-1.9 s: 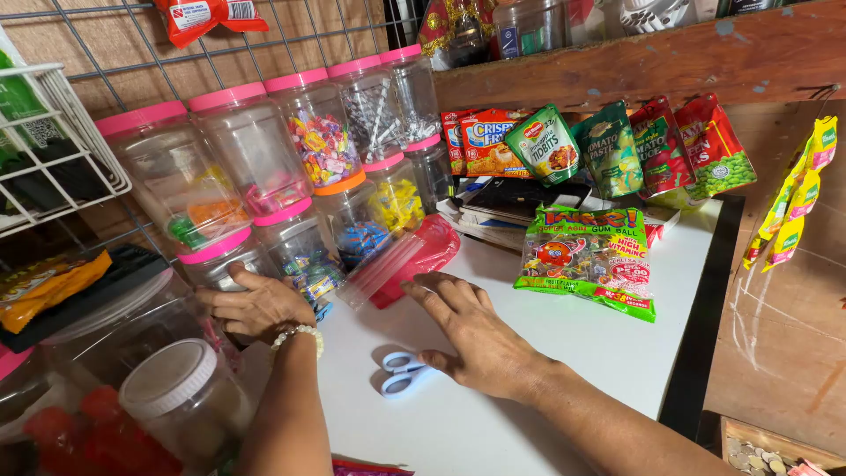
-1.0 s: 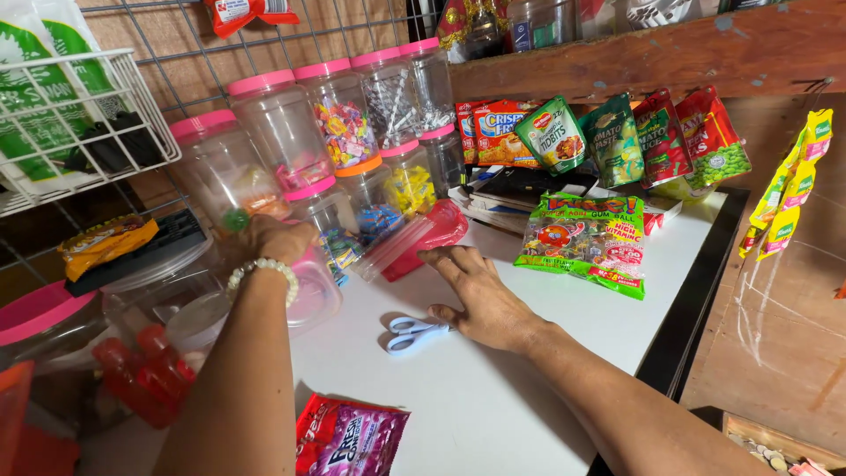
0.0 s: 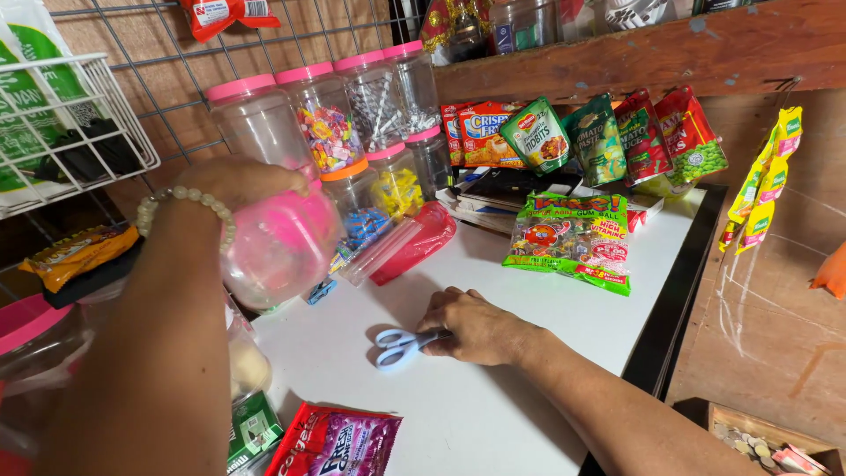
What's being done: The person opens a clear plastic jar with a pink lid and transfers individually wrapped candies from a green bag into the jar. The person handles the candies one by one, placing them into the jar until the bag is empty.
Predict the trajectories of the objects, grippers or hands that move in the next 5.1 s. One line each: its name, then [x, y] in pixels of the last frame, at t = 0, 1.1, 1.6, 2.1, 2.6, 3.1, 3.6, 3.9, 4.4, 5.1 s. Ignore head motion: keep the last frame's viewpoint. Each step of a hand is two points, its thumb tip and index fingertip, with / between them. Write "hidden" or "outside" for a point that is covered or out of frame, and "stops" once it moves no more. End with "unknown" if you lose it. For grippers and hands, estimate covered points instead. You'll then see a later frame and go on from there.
clear plastic jar: [280, 249] [485, 246] [497, 236] [544, 188] [548, 189] [551, 196] [547, 199] [533, 195] [512, 208] [509, 204]
pink jar lid: [288, 218] [468, 193] [493, 187] [519, 184] [516, 188] [503, 204] [503, 200] [463, 180] [414, 262] [427, 297]
green candy bag: [571, 241] [591, 233] [634, 234] [634, 234] [634, 234] [634, 234] [634, 234] [634, 234] [634, 234] [630, 249]
light blue scissors: [412, 344] [434, 344] stops
left hand: [310, 187]/[304, 184] [493, 269]/[416, 202] [519, 200]/[482, 155] [540, 226]/[524, 156] [506, 253]/[532, 133] [501, 245]/[465, 168] [508, 261]/[489, 160] [490, 182]/[427, 137] [427, 285]/[401, 227] [447, 304]/[431, 274]
right hand: [427, 356]/[422, 342] [597, 262]/[608, 247] [470, 268]/[536, 184] [492, 260]/[549, 181] [495, 258]/[543, 174] [497, 265]/[541, 180] [495, 273]/[536, 185] [492, 270]/[549, 183] [481, 266]/[554, 184] [552, 302]/[566, 245]

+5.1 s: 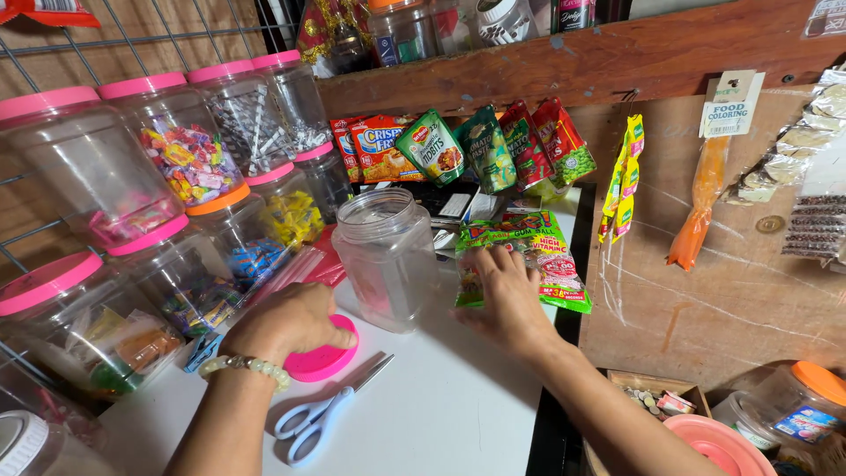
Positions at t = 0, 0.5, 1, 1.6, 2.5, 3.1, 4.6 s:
green candy bag: [524, 262] [524, 270] [515, 273] [504, 273] [505, 268] [502, 245] [546, 267]
left hand: [349, 345]/[327, 311] [443, 311]/[435, 288] [503, 252]/[485, 220] [464, 252]/[458, 245] [465, 264]/[457, 263] [517, 292]/[503, 292] [488, 275]/[470, 273]
right hand: [460, 320]/[465, 259] [490, 296]/[493, 281] [511, 270]/[528, 263] [468, 266]/[476, 232] [464, 248]/[471, 247] [492, 188]/[496, 203] [592, 204]/[551, 212]

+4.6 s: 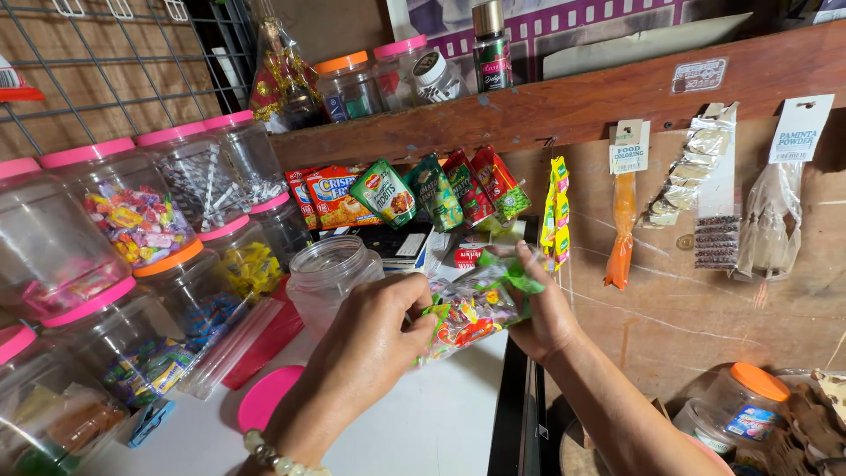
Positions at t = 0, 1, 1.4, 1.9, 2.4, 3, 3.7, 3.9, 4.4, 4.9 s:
clear plastic jar: [333, 280] [333, 280] [333, 280] [333, 280] [333, 280] [333, 280] [333, 280] [333, 280] [325, 316] [321, 312]
green candy bag: [478, 301] [456, 324] [457, 318] [461, 320] [448, 319] stops
left hand: [432, 313]/[416, 313] [428, 372]/[430, 374] [429, 357]/[433, 339] [421, 301]/[413, 285] [332, 264]/[324, 235] [396, 358]/[408, 356] [322, 251]/[314, 224] [307, 258]/[310, 223] [338, 287]/[321, 271] [430, 359]/[441, 340]
right hand: [521, 240]/[490, 249] [477, 366]/[472, 352] [474, 377]/[457, 319] [472, 383]/[461, 318] stops

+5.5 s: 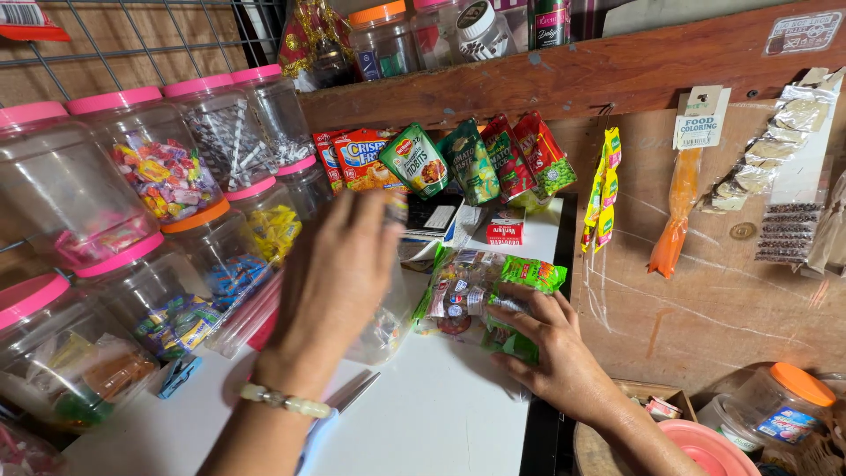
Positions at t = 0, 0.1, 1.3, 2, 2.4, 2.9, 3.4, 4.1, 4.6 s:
clear plastic jar: [377, 301] [377, 301] [620, 291] [535, 305] [469, 379] [465, 384] [465, 384] [352, 272] [377, 295]
green candy bag: [486, 299] [486, 300] [529, 305] [529, 305] [529, 305] [515, 285] [510, 281] [499, 296] [498, 294]
left hand: [396, 231]/[387, 211] [357, 223]/[338, 205] [491, 307]/[478, 309] [493, 357]/[509, 346] [433, 354]/[442, 340] [454, 329]/[468, 305] [449, 287]/[453, 290] [378, 259]/[332, 199] [421, 263]/[391, 236]
right hand: [498, 364]/[487, 307] [476, 358]/[475, 312] [607, 342]/[674, 227] [530, 372]/[581, 248] [520, 473]/[492, 305] [512, 345]/[498, 296] [529, 339]/[507, 301] [510, 325]/[499, 302] [497, 335]/[477, 294]

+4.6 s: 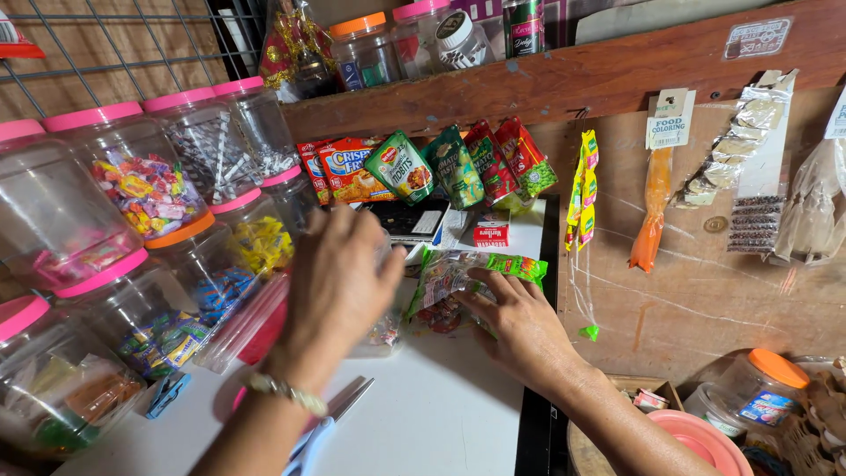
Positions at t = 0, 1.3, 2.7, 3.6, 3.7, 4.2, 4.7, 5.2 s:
red and yellow wrapped candy: hidden hidden [409, 360] [422, 343] [423, 341] [325, 215] hidden hidden
left hand: [402, 263]/[371, 237] [451, 337]/[460, 303] [338, 206]/[323, 198] [407, 350]/[419, 344] [414, 350]/[425, 333] [339, 223]/[324, 200] [426, 320]/[419, 313] [421, 337]/[425, 310]
right hand: [480, 331]/[458, 292] [482, 332]/[459, 283] [465, 327]/[462, 294] [466, 338]/[443, 299] [468, 345]/[442, 298] [462, 347]/[443, 300] [469, 323]/[447, 301] [444, 341]/[439, 321]

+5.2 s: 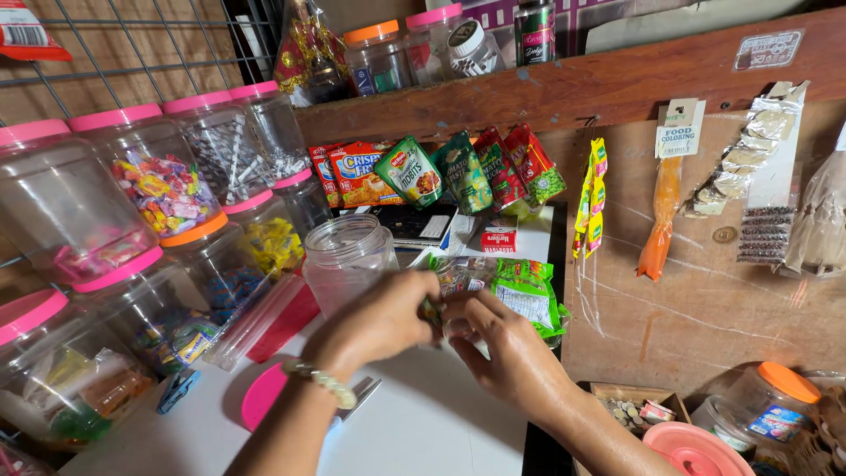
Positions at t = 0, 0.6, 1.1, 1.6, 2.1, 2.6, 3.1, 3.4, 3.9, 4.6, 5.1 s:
clear plastic jar: [350, 267] [350, 267] [380, 298] [339, 279] stops
green candy bag: [496, 294] [496, 294] [496, 294] [489, 292] [491, 293] [484, 314] [484, 314] [484, 314] [484, 314] [476, 297] [481, 293]
yellow wrapped candy: hidden hidden hidden hidden hidden [485, 296] [471, 261] [451, 248] [321, 201] hidden hidden
left hand: [431, 338]/[435, 312] [314, 221]/[323, 188] [378, 241]/[370, 229] [459, 337]/[476, 322] [468, 346]/[478, 316] [473, 292]/[473, 284] [473, 266]/[464, 252] [441, 259]/[436, 244] [319, 217]/[309, 190] [443, 354]/[455, 347] [441, 338]/[446, 340]
right hand: [454, 343]/[450, 323] [354, 264]/[318, 210] [436, 306]/[407, 262] [507, 346]/[494, 309] [497, 349]/[494, 313] [493, 313]/[502, 307] [497, 282]/[491, 262] [462, 262]/[465, 240] [379, 260]/[366, 216] [505, 296]/[494, 273] [489, 334]/[478, 317]

